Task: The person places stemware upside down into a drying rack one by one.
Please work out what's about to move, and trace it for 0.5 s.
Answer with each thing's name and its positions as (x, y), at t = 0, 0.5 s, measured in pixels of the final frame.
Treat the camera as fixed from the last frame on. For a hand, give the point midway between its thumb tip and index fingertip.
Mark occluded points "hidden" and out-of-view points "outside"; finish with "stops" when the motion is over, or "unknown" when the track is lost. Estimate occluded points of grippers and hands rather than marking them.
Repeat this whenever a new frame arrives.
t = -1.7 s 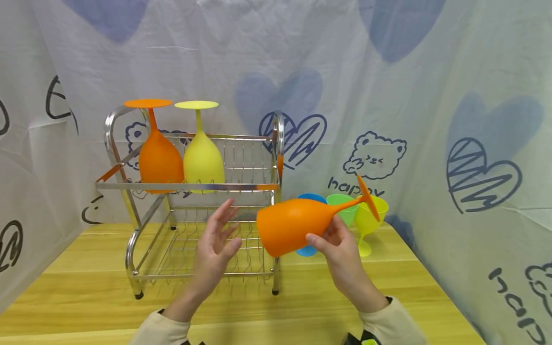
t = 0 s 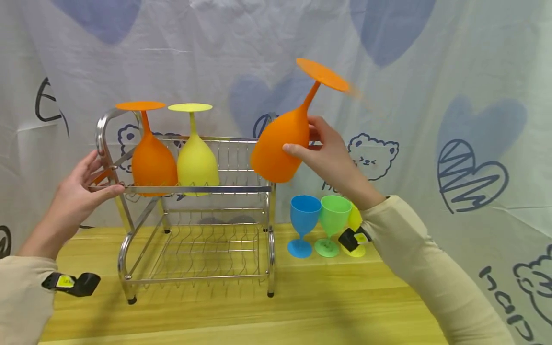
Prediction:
orange plastic goblet: (288, 136) (259, 128)
right hand: (289, 135) (260, 127)

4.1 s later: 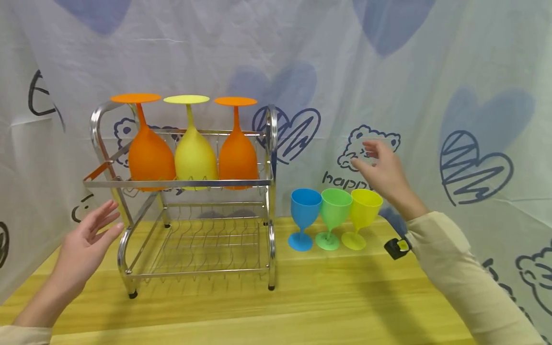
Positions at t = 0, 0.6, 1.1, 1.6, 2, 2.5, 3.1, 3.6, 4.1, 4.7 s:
yellow plastic goblet: (362, 215) (362, 215) (362, 215) (362, 214) (367, 216) (367, 223) (326, 239) (305, 252) (295, 264) (291, 266)
left hand: (124, 208) (156, 220) (182, 233) (191, 237) (193, 236) (198, 237) (231, 240) (256, 245) (275, 254) (279, 257)
right hand: (351, 152) (370, 187) (363, 201) (359, 206) (361, 208) (364, 214) (322, 231) (299, 246) (288, 258) (283, 262)

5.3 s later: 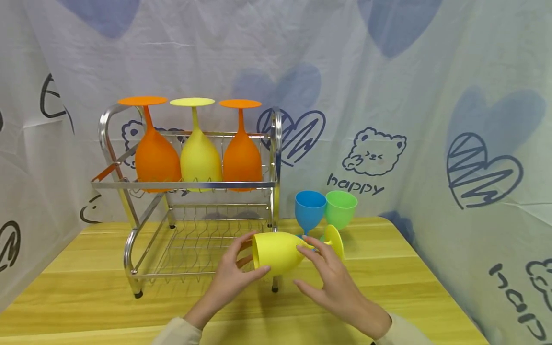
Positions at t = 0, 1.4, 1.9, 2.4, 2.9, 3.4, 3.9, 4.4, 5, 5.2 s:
yellow plastic goblet: (287, 252) (288, 240) (288, 243) (291, 249) (280, 250) (257, 251) (233, 245) (213, 238) (183, 240) (175, 242)
left hand: (263, 245) (257, 238) (256, 243) (214, 242) (152, 238) (131, 238) (133, 241) stops
right hand: (291, 259) (291, 235) (291, 235) (290, 240) (279, 245) (255, 245) (232, 238) (214, 233) (186, 235) (179, 236)

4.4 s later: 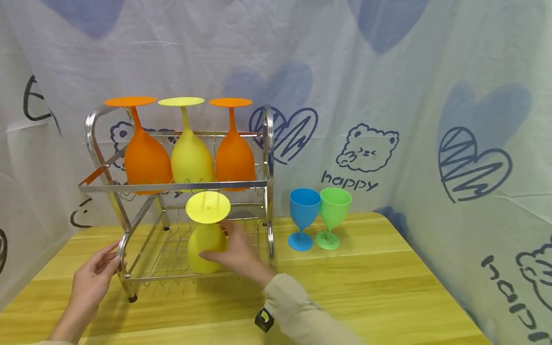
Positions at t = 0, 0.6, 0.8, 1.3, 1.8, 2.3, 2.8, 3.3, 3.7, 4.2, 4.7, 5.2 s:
yellow plastic goblet: (207, 240) (176, 242) (169, 244) (165, 243) (160, 247) stops
left hand: (126, 245) (125, 245) (125, 246) (125, 245) (125, 246) (125, 246) (122, 243) (120, 241) (154, 251) (194, 252) stops
right hand: (208, 234) (180, 237) (173, 239) (171, 237) (165, 242) (167, 241) (193, 246) (245, 243) (300, 215) (337, 203) (338, 206) (343, 210)

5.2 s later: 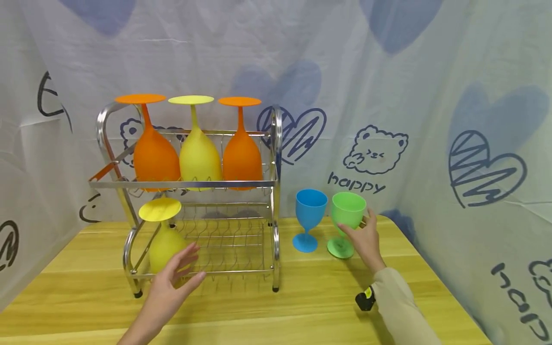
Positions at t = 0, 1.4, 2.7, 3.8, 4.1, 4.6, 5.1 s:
green plastic goblet: (346, 218) (305, 248) (287, 272) (275, 241) (279, 242) (282, 242) (283, 243)
left hand: (204, 251) (236, 247) (273, 262) (241, 235) (246, 237) stops
right hand: (349, 212) (303, 246) (280, 267) (294, 251) (290, 240) (285, 238) (284, 239)

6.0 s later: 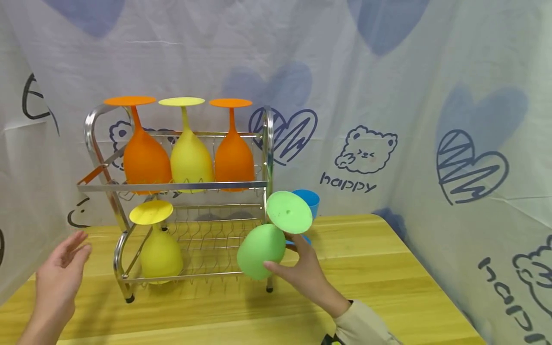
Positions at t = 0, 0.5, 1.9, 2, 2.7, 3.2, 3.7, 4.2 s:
green plastic goblet: (268, 243) (247, 242) (199, 241) (199, 241) (196, 249) stops
left hand: (93, 233) (125, 242) (124, 242) (124, 242) (124, 242) (122, 243) (117, 244) (146, 246)
right hand: (270, 238) (247, 237) (203, 238) (202, 239) (200, 243) (212, 238) (251, 234) (308, 204)

